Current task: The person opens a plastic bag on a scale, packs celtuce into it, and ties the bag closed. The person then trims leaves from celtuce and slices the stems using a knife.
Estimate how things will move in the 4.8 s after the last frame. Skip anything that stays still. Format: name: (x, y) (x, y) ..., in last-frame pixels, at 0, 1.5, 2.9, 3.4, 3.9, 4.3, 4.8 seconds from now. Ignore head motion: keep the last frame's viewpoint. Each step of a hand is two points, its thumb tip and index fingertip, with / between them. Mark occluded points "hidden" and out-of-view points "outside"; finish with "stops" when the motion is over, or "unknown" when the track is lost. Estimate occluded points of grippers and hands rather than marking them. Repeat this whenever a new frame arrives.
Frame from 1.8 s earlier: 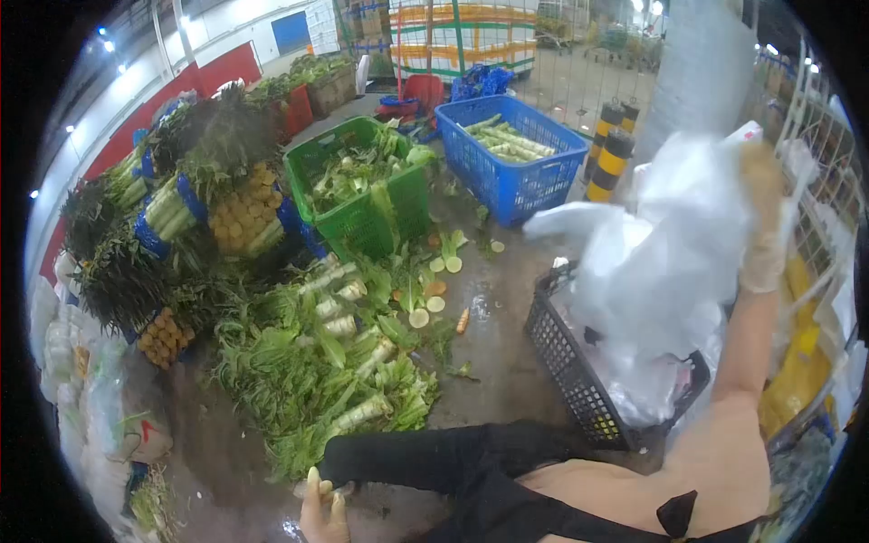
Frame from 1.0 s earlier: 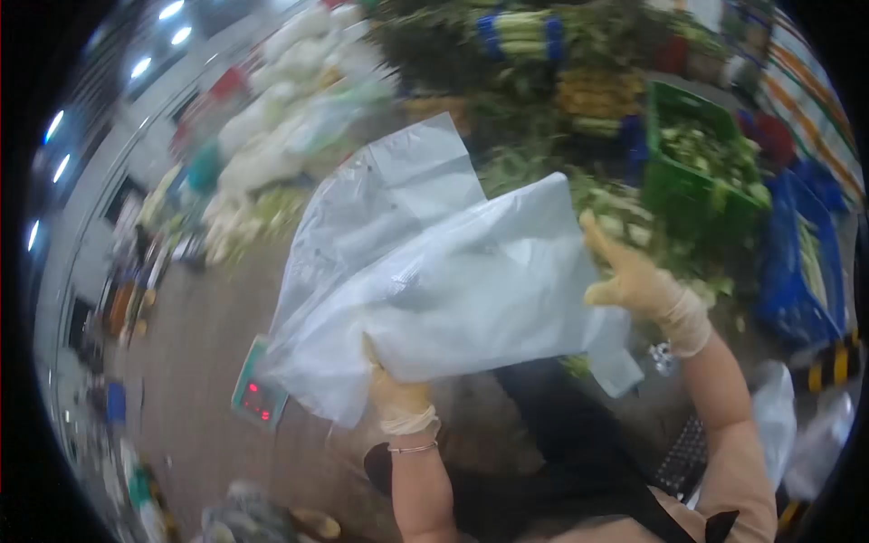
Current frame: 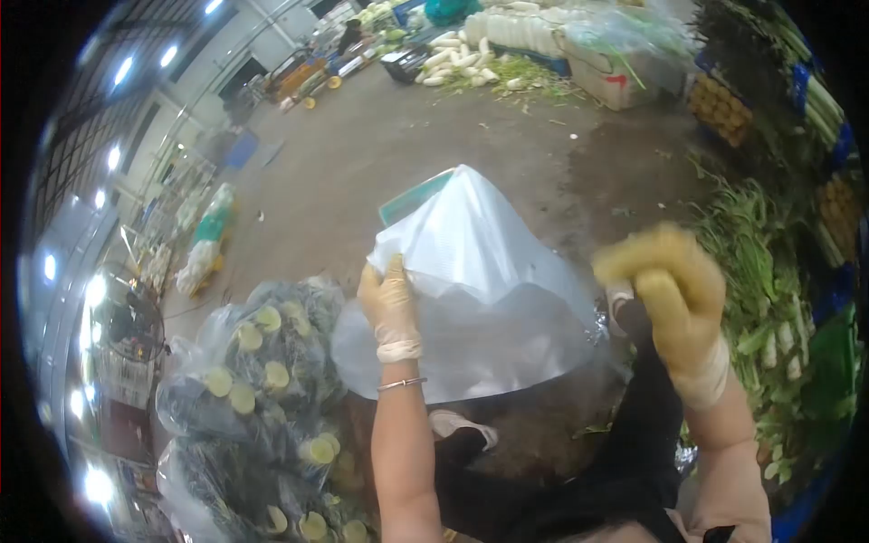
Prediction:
translucent plastic bag: (468, 292) (482, 353) (531, 310) (627, 284) stops
leafy celtuce stalk: (667, 377) (667, 377) (667, 377) (682, 333) (749, 312) (730, 327) (732, 313)
left hand: (397, 254)/(397, 253) (379, 371)/(385, 358) (410, 435)/(412, 407) (468, 341)/(470, 307) (741, 380)/(731, 356) (711, 385)/(699, 344) (716, 386)/(709, 361)
right hand: (632, 286)/(613, 270) (569, 304)/(564, 297) (579, 354)/(561, 329) (692, 373)/(704, 364) (760, 336)/(746, 322) (758, 299)/(745, 312) (755, 314)/(740, 306)

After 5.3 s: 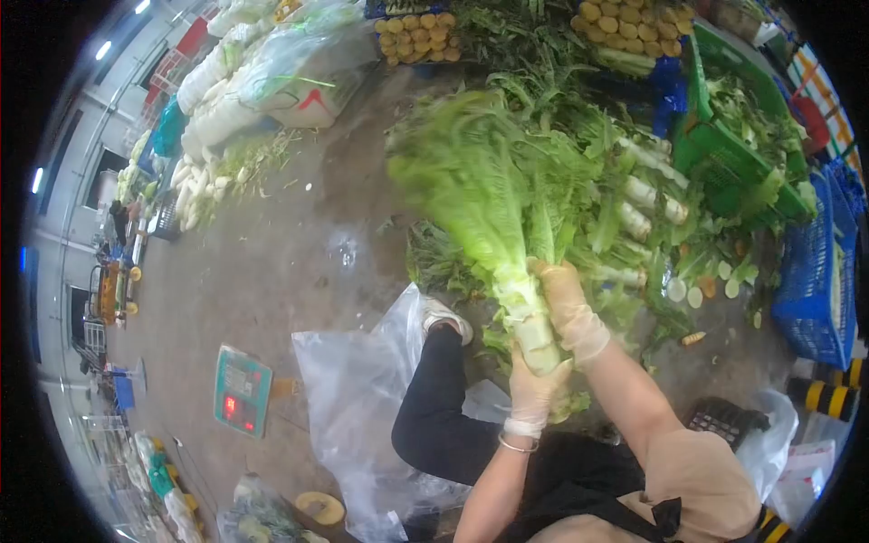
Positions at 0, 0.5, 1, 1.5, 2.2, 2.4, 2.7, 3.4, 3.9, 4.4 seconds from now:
translucent plastic bag: (356, 407) (356, 407) (356, 407) (356, 407) (401, 436) (369, 440) (303, 484) (372, 401) (407, 512) (358, 481)
leafy celtuce stalk: (516, 285) (516, 287) (479, 292) (581, 220) (389, 458) (363, 486) (350, 505) (285, 504) (288, 484) (338, 509)
left hand: (570, 362)/(529, 334) (548, 381)/(550, 347) (542, 333)/(509, 306) (430, 540)/(394, 512) (389, 491)/(382, 482) (328, 470)/(331, 469) (251, 478)/(255, 477) (281, 507)/(280, 500) (283, 526)/(290, 522) outside
right hand: (535, 257)/(529, 259) (526, 247)/(511, 255) (547, 272)/(549, 249) (583, 158)/(579, 142) (394, 392)/(354, 383) (379, 442)/(346, 425) (358, 524)/(340, 494) (311, 495)/(278, 468) (339, 527)/(310, 508) (353, 514)/(337, 492)

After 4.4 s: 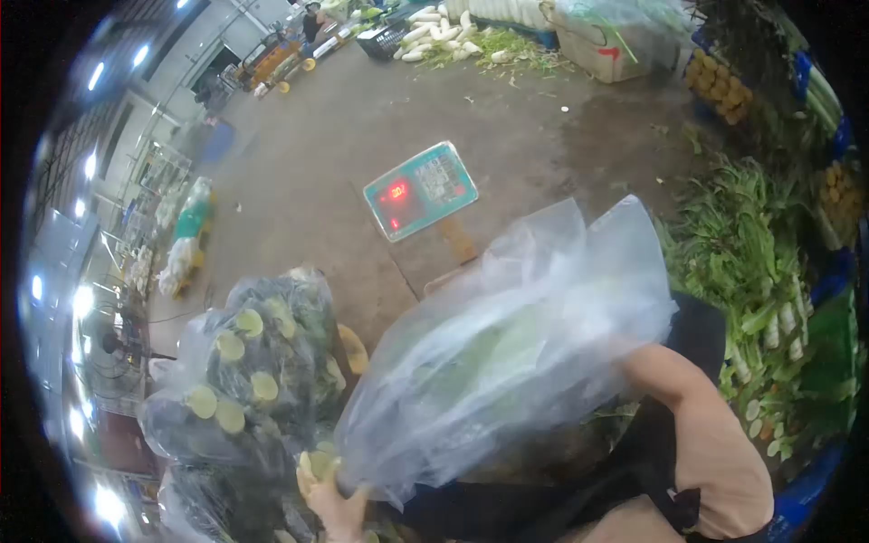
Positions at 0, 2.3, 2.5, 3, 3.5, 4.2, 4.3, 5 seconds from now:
translucent plastic bag: (502, 346) (526, 322) stops
leafy celtuce stalk: (482, 356) (513, 305) stops
leafy celtuce stalk: hidden (712, 345) (732, 341) (760, 299) (746, 299) (759, 287) stops
left hand: (351, 479)/(332, 463) (461, 250)/(420, 240) (667, 279)/(671, 251) (732, 383)/(726, 351) (726, 391)/(719, 366) (720, 382)/(714, 347) (718, 380)/(713, 345) (721, 381)/(707, 357)
right hand: (514, 369)/(501, 337) (727, 360)/(735, 358) (748, 356)/(745, 354) (794, 272)/(769, 265) (771, 272)/(755, 273) (793, 236)/(790, 252) (788, 237)/(785, 251) (788, 232)/(782, 233)

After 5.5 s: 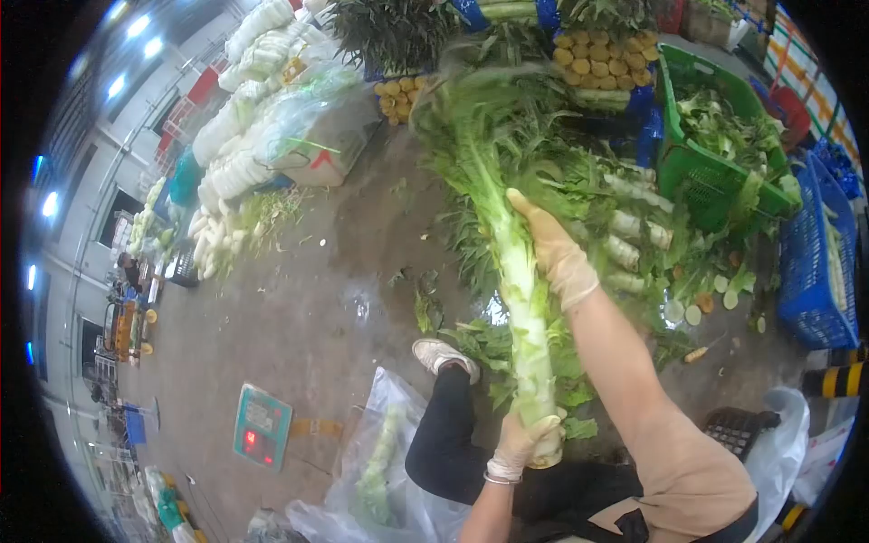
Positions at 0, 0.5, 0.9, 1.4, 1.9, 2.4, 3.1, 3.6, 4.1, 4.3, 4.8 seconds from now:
leafy celtuce stalk: (519, 285) (493, 289) (474, 294) (485, 328) (519, 299) (535, 280) (434, 396) (503, 355) (548, 372) (549, 373) (549, 326)
curved knife with wooden handle: (706, 349) (706, 349) (706, 349) (706, 349) (706, 349) (706, 349) (706, 349) (703, 345) (698, 339) (696, 336) (640, 407)
left hand: (555, 419)/(548, 395) (540, 380)/(542, 371) (521, 378)/(516, 369) (494, 368)/(526, 364) (564, 408)/(508, 370) (370, 521)/(324, 503) (435, 451)/(379, 424) (490, 379)/(445, 360) (587, 367)/(550, 335) (593, 361)/(550, 330) (583, 332)/(550, 307)
right hand: (505, 208)/(490, 214) (521, 289)/(517, 266) (540, 301)/(550, 249) (581, 383)/(592, 367) (516, 266)/(497, 270) (557, 210)/(525, 228) (483, 326)/(439, 346) (678, 347)/(681, 342) (693, 348)/(691, 350) (706, 330)/(703, 325) (655, 343)/(654, 324)

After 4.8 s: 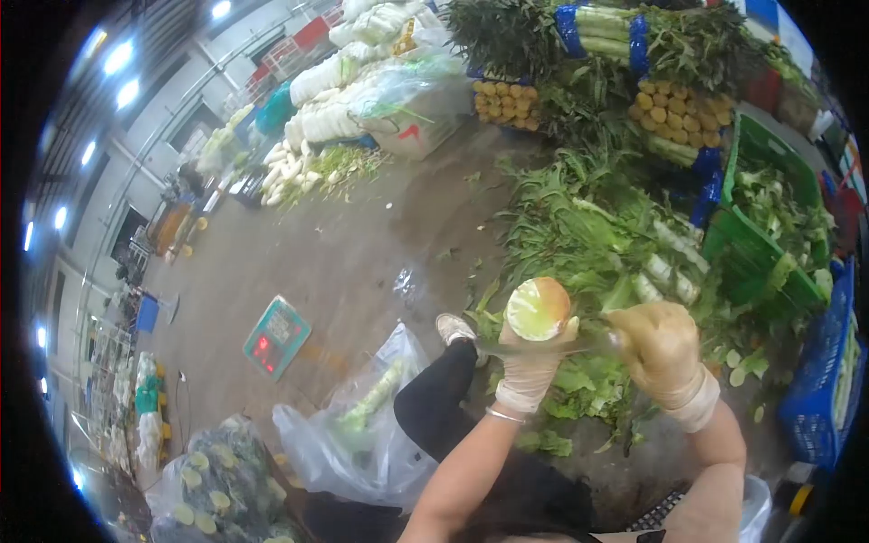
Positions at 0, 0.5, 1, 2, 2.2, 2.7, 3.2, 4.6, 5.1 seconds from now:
translucent plastic bag: (356, 434) (356, 434) (356, 434) (356, 434) (351, 440) (275, 472) (283, 472) hidden (350, 391)
leafy celtuce stalk: (540, 307) (555, 310) (554, 357) (471, 277) (414, 294) (241, 418) (238, 397) (379, 345) (379, 345)
leafy celtuce stalk: (646, 289) (646, 289) (646, 289) (646, 289) (646, 289) (646, 289) (646, 289) (646, 289) (622, 279)
curved knife with wooden handle: (563, 348) (554, 347) (692, 268) hidden hidden hidden hidden hidden hidden
left hand: (568, 323)/(545, 291) (552, 321)/(551, 291) (566, 373)/(553, 328) (292, 461)/(268, 457) (301, 436)/(286, 435) (207, 494)/(212, 485) (213, 489)/(220, 485) unknown
right hand: (615, 335)/(614, 314) (617, 306)/(612, 292) (690, 286)/(695, 282) (358, 274)/(369, 242) (290, 306)/(305, 291) (181, 432)/(181, 418) (162, 408)/(167, 402) unknown

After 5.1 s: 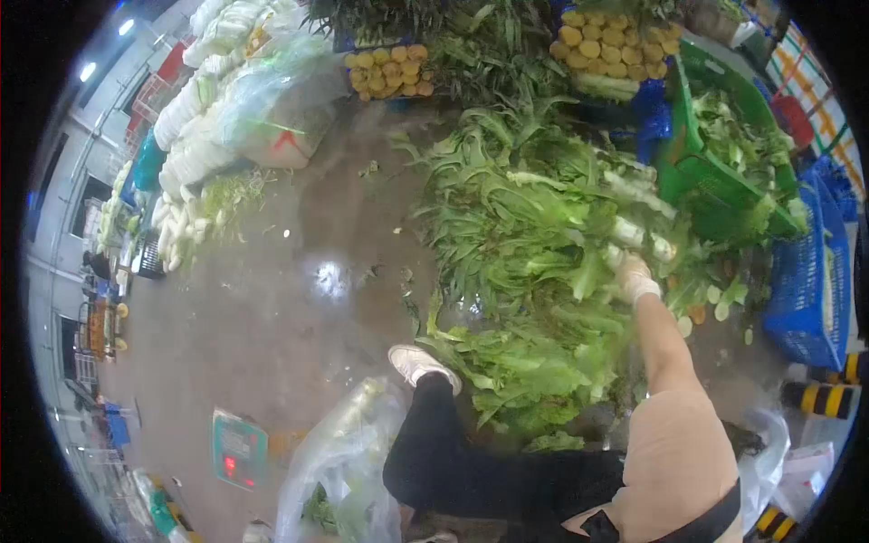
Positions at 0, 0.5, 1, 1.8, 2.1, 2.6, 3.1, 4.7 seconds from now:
translucent plastic bag: (339, 468) (339, 468) (339, 468) (339, 468) (339, 468) (339, 468) (339, 468) (339, 539)
leafy celtuce stalk: (568, 283) (564, 255) (536, 314) (529, 346) (532, 321) (487, 332) (453, 323) outside

